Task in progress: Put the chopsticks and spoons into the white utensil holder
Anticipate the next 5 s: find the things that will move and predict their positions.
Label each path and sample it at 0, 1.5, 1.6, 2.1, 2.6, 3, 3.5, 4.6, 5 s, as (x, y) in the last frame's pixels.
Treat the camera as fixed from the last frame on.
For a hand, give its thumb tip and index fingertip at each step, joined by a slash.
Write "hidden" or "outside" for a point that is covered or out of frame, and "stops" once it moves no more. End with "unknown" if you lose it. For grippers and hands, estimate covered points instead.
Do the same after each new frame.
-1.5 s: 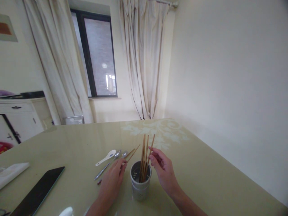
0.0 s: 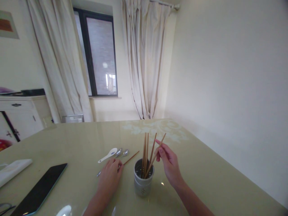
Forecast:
wooden chopstick: (156, 155) (145, 154) (145, 154) (146, 152) (146, 151) (146, 151) (146, 151) hidden hidden
wooden chopstick: (125, 163) (135, 158) (136, 158) (141, 157) (150, 159) (152, 158) (160, 151) (150, 153) (151, 154)
left hand: (120, 165)/(121, 168) (132, 161)/(133, 165) (134, 161)/(135, 164) (137, 162)/(139, 163) (132, 169)/(139, 161) (137, 169)/(142, 160) (140, 167)/(142, 159) (141, 167)/(144, 162) (139, 167)/(143, 164)
right hand: (160, 147)/(155, 142) (145, 155)/(147, 157) (145, 156)/(146, 159) (145, 158)/(145, 162) (149, 160)/(146, 159) (153, 157)/(151, 156) (161, 146)/(159, 139) (143, 161)/(143, 159) (143, 161)/(145, 160)

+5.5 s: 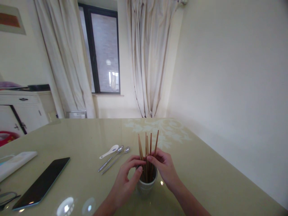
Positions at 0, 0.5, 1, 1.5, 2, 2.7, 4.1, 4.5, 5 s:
large oval metal spoon: (112, 158) (112, 158) (112, 158) (112, 158) (112, 158) (112, 158) (147, 173) (147, 162) (159, 162)
small round metal spoon: (116, 160) (116, 160) (116, 160) (116, 160) (125, 157) (160, 155) (140, 158) stops
left hand: (141, 166)/(145, 164) (141, 167)/(145, 166) (143, 167)/(146, 165) (132, 156)/(134, 159) (119, 160)/(122, 162) (135, 167)/(138, 156) (133, 173)/(140, 169) (126, 163)/(131, 157) (112, 155)/(112, 157)
right hand: (147, 156)/(147, 158) (148, 153)/(148, 157) (150, 152)/(147, 151) (151, 152)/(147, 152) (161, 143)/(154, 150) (178, 149)/(172, 151) (152, 173)/(150, 161) (164, 155)/(162, 150) (165, 148)/(160, 148)

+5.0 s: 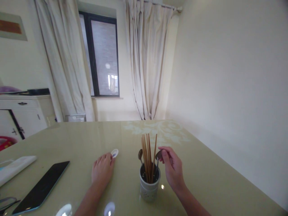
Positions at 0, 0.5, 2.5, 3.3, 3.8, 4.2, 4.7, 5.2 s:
white ceramic spoon: (113, 154) (118, 155) (144, 177) (145, 177) (144, 176) (145, 176) (143, 175) (142, 176)
large oval metal spoon: (158, 163) (154, 164) (149, 163) (149, 163) (149, 163) (150, 162) stops
left hand: (112, 159)/(111, 160) (117, 153)/(112, 149) (143, 171)/(143, 174) (144, 169)/(144, 171) (143, 168)/(142, 171) (143, 168)/(141, 172) (142, 167)/(139, 172) (141, 168)/(139, 172)
right hand: (163, 150)/(159, 150) (158, 150)/(152, 154) unknown

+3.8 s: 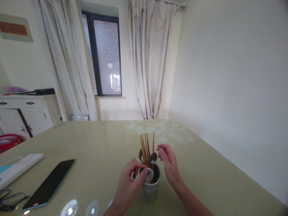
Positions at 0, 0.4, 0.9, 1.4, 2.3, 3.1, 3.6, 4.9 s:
white utensil holder: (150, 187) (150, 187) (150, 187) (150, 187) (164, 155) (181, 149) stops
white ceramic spoon: (149, 176) (149, 176) (147, 175) (146, 176) (160, 147) (179, 140) stops
large oval metal spoon: (153, 162) (154, 162) (155, 163) (156, 164) (170, 143) (189, 137) stops
small round metal spoon: (141, 158) (141, 158) (141, 158) (141, 158) (161, 137) (180, 132) stops
bunch of wooden chopsticks: (146, 153) (146, 153) (146, 153) (146, 153) (166, 137) (185, 132) stops
left hand: (147, 167)/(146, 170) (147, 168)/(145, 172) (146, 166)/(143, 172) (145, 168)/(143, 171) (135, 159)/(132, 162) (138, 160)/(134, 165) (147, 179)/(151, 173) (140, 167)/(144, 163)
right hand: (160, 147)/(158, 146) (154, 156)/(156, 160) (156, 156)/(156, 162) (155, 164)/(155, 165) (160, 158)/(162, 145) (180, 141)/(194, 137) (131, 188)/(130, 171) (146, 165)/(148, 153)

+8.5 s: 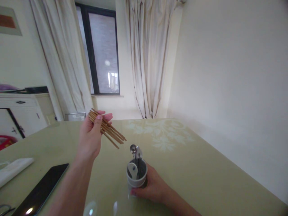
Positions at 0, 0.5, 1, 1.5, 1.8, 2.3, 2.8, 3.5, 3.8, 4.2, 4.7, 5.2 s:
white ceramic spoon: (133, 172) (133, 172) (133, 172) (133, 170) (134, 171) (134, 172) (136, 172) (114, 158) (110, 155) (117, 159) (105, 158) (102, 157)
bunch of wooden chopsticks: (108, 128) (118, 142) (121, 141) (110, 154) (109, 163) (109, 165) (110, 166) (112, 173) stops
left hand: (104, 113)/(105, 113) (123, 125)/(122, 126) (127, 132)/(127, 133) (117, 151)/(115, 153) (112, 159)/(114, 160) (118, 163)/(112, 156) (119, 155)/(119, 154) (110, 146)/(113, 148) (113, 153)/(114, 149) (115, 155)/(118, 156) (103, 155)/(105, 156) (98, 154)/(102, 153)

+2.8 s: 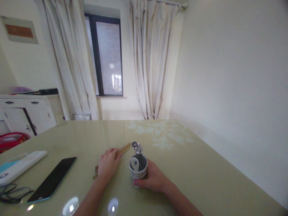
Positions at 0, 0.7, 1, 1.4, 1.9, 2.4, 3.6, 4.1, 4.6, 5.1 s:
white ceramic spoon: (135, 164) (117, 150) (113, 150) (119, 154) (109, 153) (106, 152) (105, 155) stops
large oval metal spoon: (140, 154) (140, 154) (140, 154) (140, 155) (140, 154) (140, 154) (139, 154) (140, 154) (134, 152) (137, 155)
small round metal spoon: (136, 151) (136, 152) (136, 151) (136, 152) (136, 151) (136, 152) (135, 152) (135, 151) (130, 151) (135, 153)
left hand: (121, 151)/(121, 151) (113, 142)/(115, 144) (116, 149)/(117, 146) (117, 151)/(120, 152) (106, 151)/(108, 153) (102, 150)/(106, 150) (99, 151)/(91, 149) (125, 147)/(126, 148) (133, 149)/(131, 152) (137, 152)/(137, 154)
right hand: (134, 186)/(134, 162) (134, 185)/(134, 163) (133, 185)/(135, 163) (133, 185)/(134, 163) (133, 185)/(134, 162) (134, 185)/(134, 162) (133, 185)/(133, 162) (132, 185)/(133, 161) (133, 185)/(133, 160) (142, 152)/(143, 138)

